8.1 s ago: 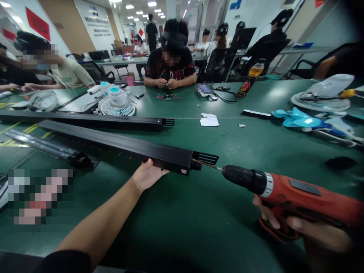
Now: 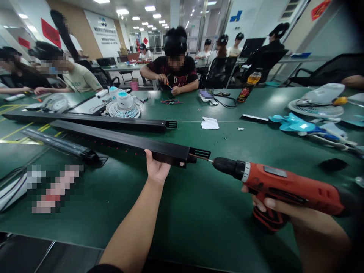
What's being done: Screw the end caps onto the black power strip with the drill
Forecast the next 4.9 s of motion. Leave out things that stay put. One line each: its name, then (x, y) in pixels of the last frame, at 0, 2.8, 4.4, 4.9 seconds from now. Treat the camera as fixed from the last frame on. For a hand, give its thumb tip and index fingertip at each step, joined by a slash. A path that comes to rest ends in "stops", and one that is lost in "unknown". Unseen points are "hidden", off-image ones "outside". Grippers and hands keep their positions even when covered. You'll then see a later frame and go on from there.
red and black cordless drill: (272, 183) hidden (264, 181) (264, 181)
left hand: (145, 141)/(157, 138) (148, 140)/(159, 135) (135, 149)/(156, 136) (135, 148)/(155, 135)

